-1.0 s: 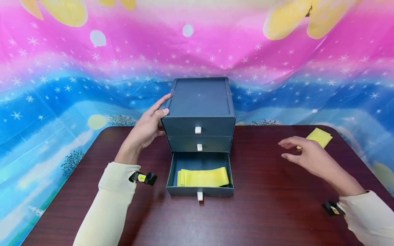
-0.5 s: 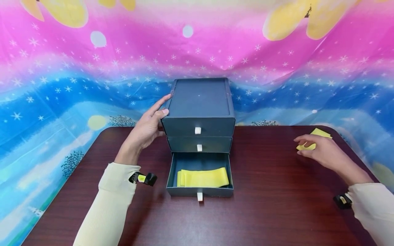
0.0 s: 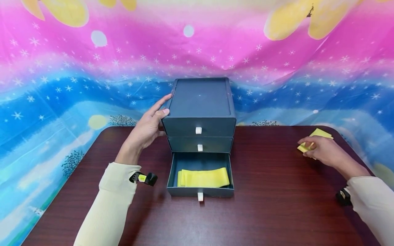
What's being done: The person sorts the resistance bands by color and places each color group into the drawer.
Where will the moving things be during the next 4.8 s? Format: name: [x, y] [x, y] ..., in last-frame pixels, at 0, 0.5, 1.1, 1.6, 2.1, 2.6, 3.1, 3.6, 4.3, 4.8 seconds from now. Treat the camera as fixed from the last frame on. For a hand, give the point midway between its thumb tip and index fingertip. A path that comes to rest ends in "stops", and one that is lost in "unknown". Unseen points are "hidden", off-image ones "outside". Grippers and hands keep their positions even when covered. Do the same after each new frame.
yellow resistance band: [315, 139] [314, 139] [303, 147] [291, 147] [275, 148] [263, 148] [239, 152] [203, 164] [177, 168] [183, 169]
right hand: [305, 150] [305, 149] [300, 148] [294, 144] [287, 141] [275, 140] [248, 141] [207, 152] [177, 158] [188, 161]

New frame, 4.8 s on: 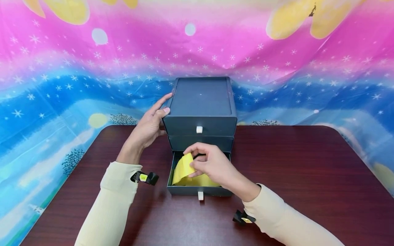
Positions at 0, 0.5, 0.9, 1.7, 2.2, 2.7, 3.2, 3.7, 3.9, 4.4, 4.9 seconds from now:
yellow resistance band: [183, 168] [194, 175] [197, 175] [200, 176] [200, 175] [200, 175] [200, 175] [200, 175] [200, 175] [200, 175] hidden
dark blue drawer with white handle: [201, 189] [201, 189] [201, 189] [201, 189] [201, 189] [201, 189] [198, 189] [198, 189] [197, 186] [197, 167] [197, 157]
right hand: [188, 160] [209, 165] [214, 169] [226, 167] [221, 177] [208, 195] [200, 202] [199, 200] [199, 196] [200, 176] [200, 164]

